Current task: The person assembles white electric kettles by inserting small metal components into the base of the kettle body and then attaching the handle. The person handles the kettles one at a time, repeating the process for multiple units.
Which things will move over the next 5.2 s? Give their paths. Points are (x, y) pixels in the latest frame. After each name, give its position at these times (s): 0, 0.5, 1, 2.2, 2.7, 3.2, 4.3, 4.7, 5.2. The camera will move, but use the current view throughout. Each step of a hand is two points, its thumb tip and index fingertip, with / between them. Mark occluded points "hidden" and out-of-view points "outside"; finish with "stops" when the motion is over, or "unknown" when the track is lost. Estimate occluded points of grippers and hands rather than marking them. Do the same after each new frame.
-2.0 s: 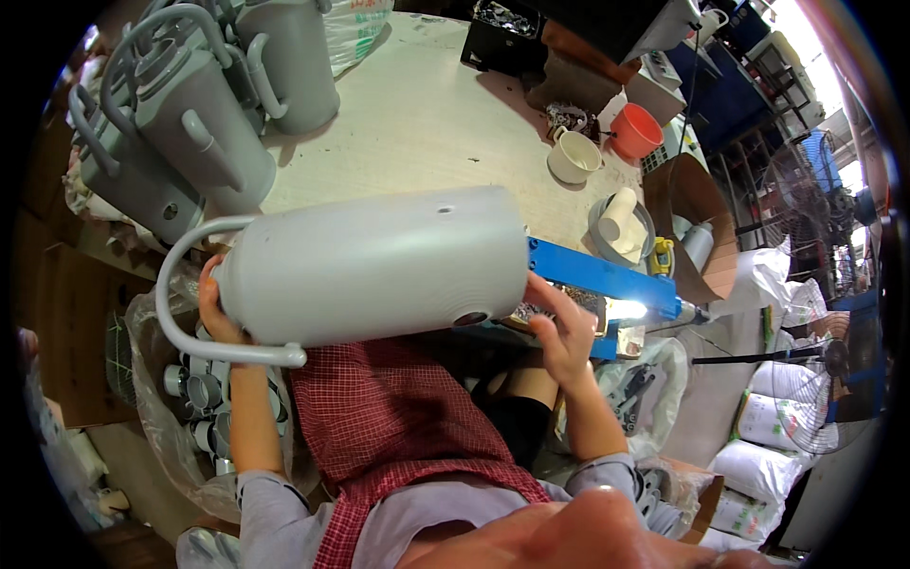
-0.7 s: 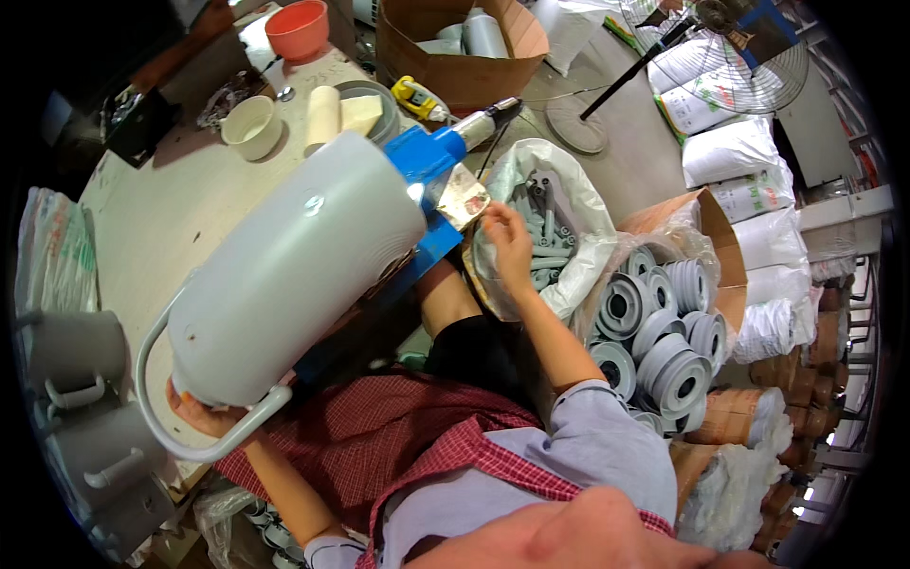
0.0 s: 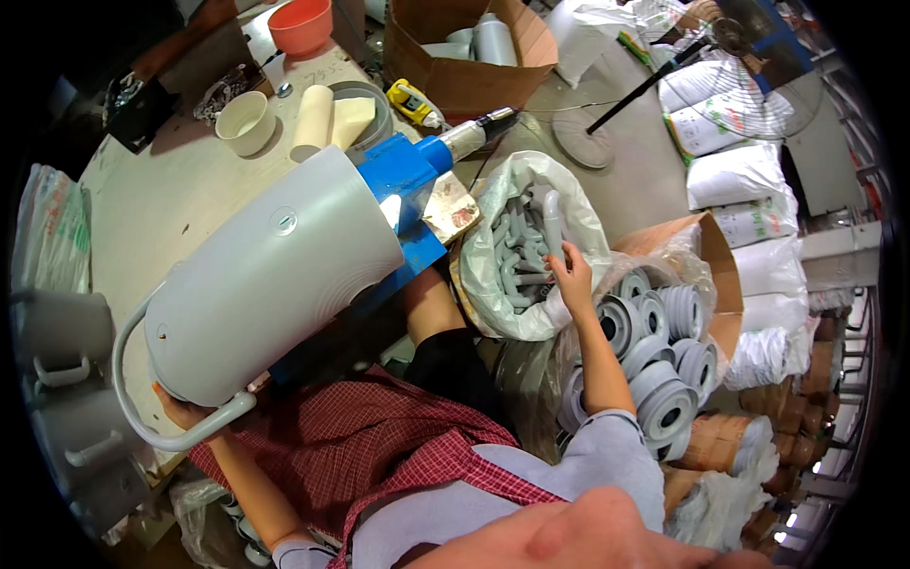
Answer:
grey kettle body with loop handle: (273, 282) (276, 267) (212, 326) (216, 320) (218, 325) (214, 325) (265, 257) (250, 262) (176, 377)
grey plastic side handle: (553, 228) (462, 146) (172, 274) (188, 217) (170, 292) (173, 289) (241, 176) (175, 234) (95, 342)
left hand: (154, 384)/(166, 358) (179, 346)/(202, 351) (180, 357)/(199, 354) (176, 354)/(197, 347) (178, 350)/(195, 344) (181, 350)/(198, 348) (178, 338)/(199, 328) (165, 354)/(193, 332) (146, 495)/(143, 474)
right hand: (548, 255)/(552, 238) (467, 193)/(451, 126) (195, 270)/(141, 269) (186, 242)/(165, 197) (187, 304)/(155, 286) (191, 301)/(158, 283) (325, 182)/(296, 132) (209, 168)/(199, 155) (371, 386)/(352, 382)

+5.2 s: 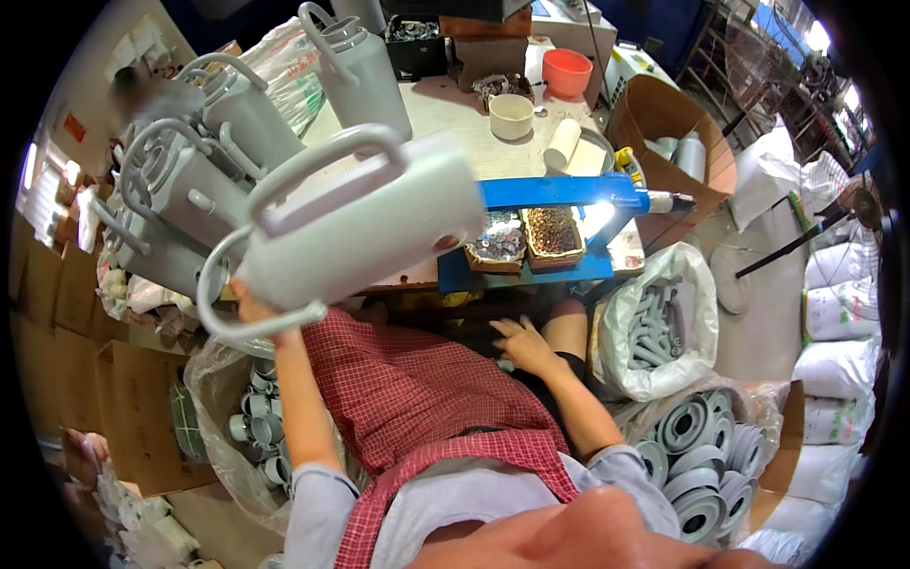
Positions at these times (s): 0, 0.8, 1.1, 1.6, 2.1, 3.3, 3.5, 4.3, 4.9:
grey kettle body with loop handle: (363, 228) (342, 287) (345, 288) (332, 298) (325, 290) (344, 284) (342, 291) (361, 291) (392, 226)
grey plastic side handle: (320, 154) (263, 250) (273, 245) (263, 258) (236, 272) (267, 245) (254, 257) (294, 255) (378, 180)
left hand: (245, 275)/(256, 265) (241, 370)/(258, 346) (244, 367)/(260, 344) (244, 380)/(257, 356) (242, 379)/(251, 354) (245, 360)/(257, 336) (245, 371)/(257, 349) (250, 362)/(268, 336) (269, 275)/(295, 263)
right hand: (502, 341)/(491, 328) (555, 232)/(551, 229) (547, 240)/(544, 235) (553, 233)/(548, 227) (448, 175)/(449, 172) (517, 233)/(511, 226) (520, 246)/(512, 239) (450, 179)/(442, 167) (496, 200)/(500, 179)

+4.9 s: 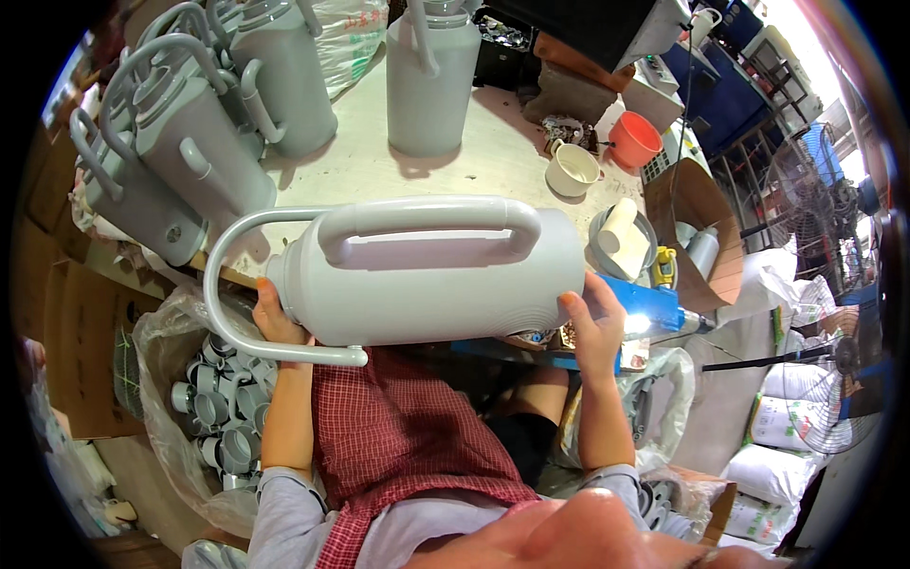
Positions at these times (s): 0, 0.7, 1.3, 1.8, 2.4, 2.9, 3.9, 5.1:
grey kettle body with loop handle: (429, 280) (429, 281) (426, 294) (423, 286) (427, 290) (405, 275) (335, 221) (366, 413)
grey plastic side handle: (429, 216) (437, 217) (427, 210) (426, 214) (434, 222) (433, 221) (315, 136) (264, 353)
grey round kettle base: hidden hidden hidden hidden hidden hidden outside (543, 374)
left hand: (256, 282)/(289, 269) (264, 288)/(297, 264) (271, 287)/(304, 301) (271, 278)/(303, 287) (270, 280)/(300, 299) (264, 286)/(282, 288) (253, 273)/(258, 252) (202, 398)/(226, 380)
right hand: (561, 296)/(568, 269) (521, 229)/(535, 187) (508, 228)/(513, 192) (516, 237)/(511, 203) (523, 247)/(525, 214) (506, 246)/(509, 210) outside (486, 512)/(523, 459)

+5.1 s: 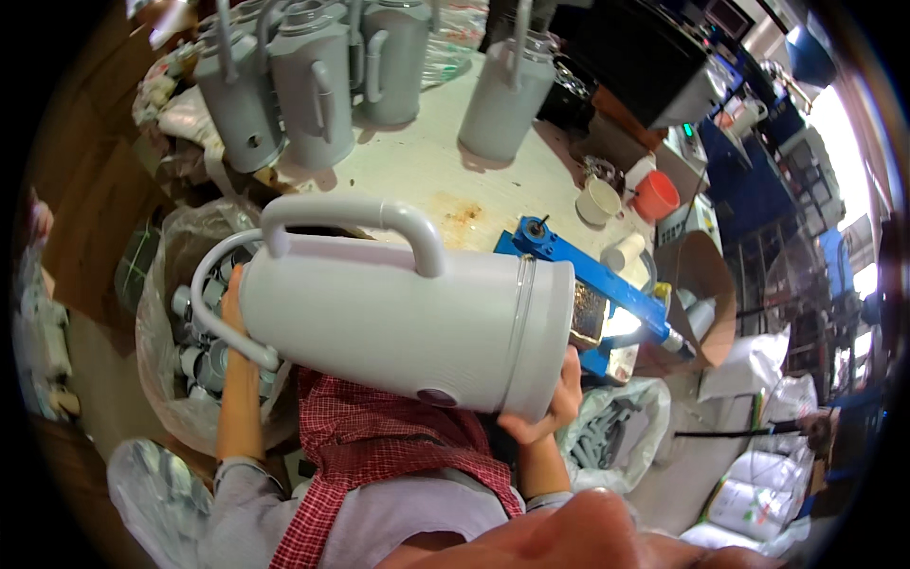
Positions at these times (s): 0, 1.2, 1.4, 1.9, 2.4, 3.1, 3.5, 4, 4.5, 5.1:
grey kettle body with loop handle: (391, 320) (366, 313) (286, 304) (415, 100) (383, 89) stops
grey plastic side handle: (353, 212) (358, 232) (339, 329) (452, 113) (393, 85) (380, 98) stops
grey round kettle base: (545, 341) (513, 314) (419, 351) (400, 179) (377, 153) stops
grey kettle body with loop handle: (506, 100) (506, 100) (506, 100) (506, 100) (506, 100) (547, 85) (451, 337) (433, 359) (371, 345) (368, 348)
left hand: (238, 266)/(267, 261) (194, 298)/(226, 293) (165, 252)/(188, 252) (246, 84)/(231, 77) (217, 127)/(208, 125) (411, 157)/(417, 124) (393, 145)/(424, 138) (436, 233)/(471, 238) (299, 249)/(342, 229) (282, 255)/(322, 231)
right hand: (486, 416)/(532, 360) (501, 344)/(486, 323) (442, 303)/(445, 285) (444, 115)/(450, 115) (401, 88)/(423, 76) (642, 47)/(655, 24) (626, 202)/(587, 170) (579, 316)/(576, 312) (579, 311)/(578, 307) (572, 312)/(570, 315)

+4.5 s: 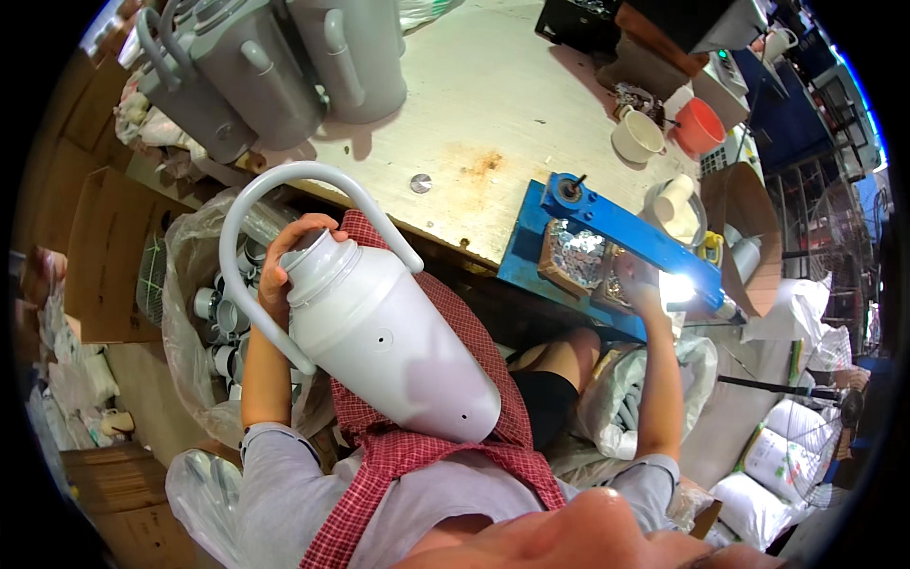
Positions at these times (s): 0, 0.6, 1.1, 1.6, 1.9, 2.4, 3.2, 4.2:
grey kettle body with loop handle: (391, 341) (388, 343) (385, 347) (377, 346) (369, 349) (352, 338) (367, 304) (364, 337)
left hand: (279, 273)/(331, 224) (263, 281)/(311, 230) (258, 291)/(301, 236) (254, 292)/(301, 239) (245, 300)/(287, 247) (238, 303)/(271, 258) (251, 293)/(266, 246) (241, 280)/(259, 271)
right hand: (622, 264)/(621, 259) (616, 279)/(613, 280) (595, 181)/(592, 174) (599, 175)/(596, 174) (594, 179)/(599, 177) (427, 189)/(437, 175) (546, 13)/(549, 13) (590, 265)/(592, 259)

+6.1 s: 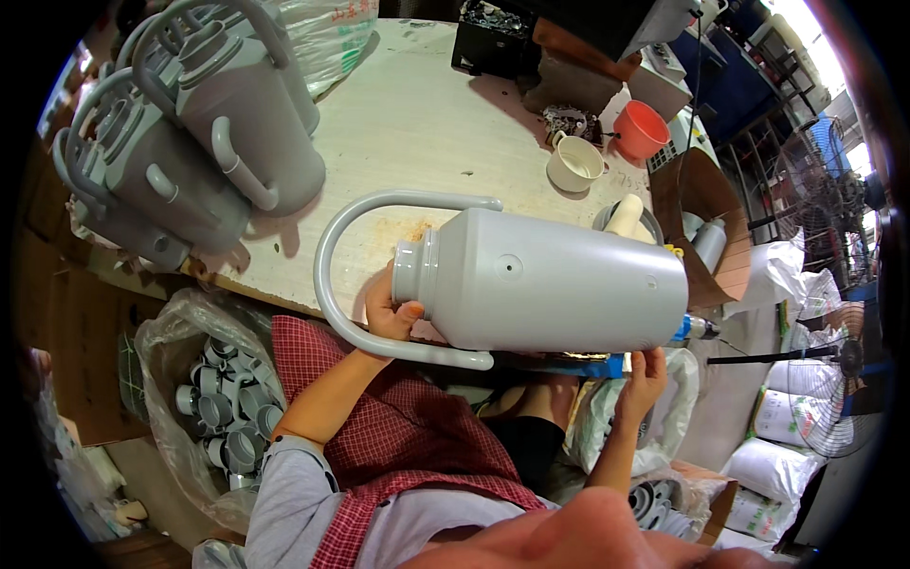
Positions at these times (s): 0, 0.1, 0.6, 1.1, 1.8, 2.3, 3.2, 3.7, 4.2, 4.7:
grey kettle body with loop handle: (547, 282) (550, 283) (528, 306) (493, 269) (526, 289) (517, 288) (526, 299) (531, 296) (522, 292) (528, 288)
grey plastic side handle: hidden hidden hidden hidden (705, 398) (584, 259) (561, 252) (556, 251) (557, 255) (552, 233)
left hand: (412, 306)/(426, 281) (416, 305)/(428, 280) (387, 301)/(387, 291) (350, 269)/(372, 243) (381, 272)/(387, 259) (443, 289)/(441, 270) (455, 281)/(443, 267) (457, 285)/(449, 263) (456, 290)/(444, 271) (429, 250)/(440, 271)
right hand: (636, 351)/(643, 337) (635, 352)/(643, 336) (624, 365)/(627, 361) (640, 374)/(643, 381) (690, 404)/(705, 381) (599, 343)/(571, 332) (543, 269)/(551, 234) (537, 270)/(546, 241) (539, 275)/(546, 241) (520, 267)/(567, 229)

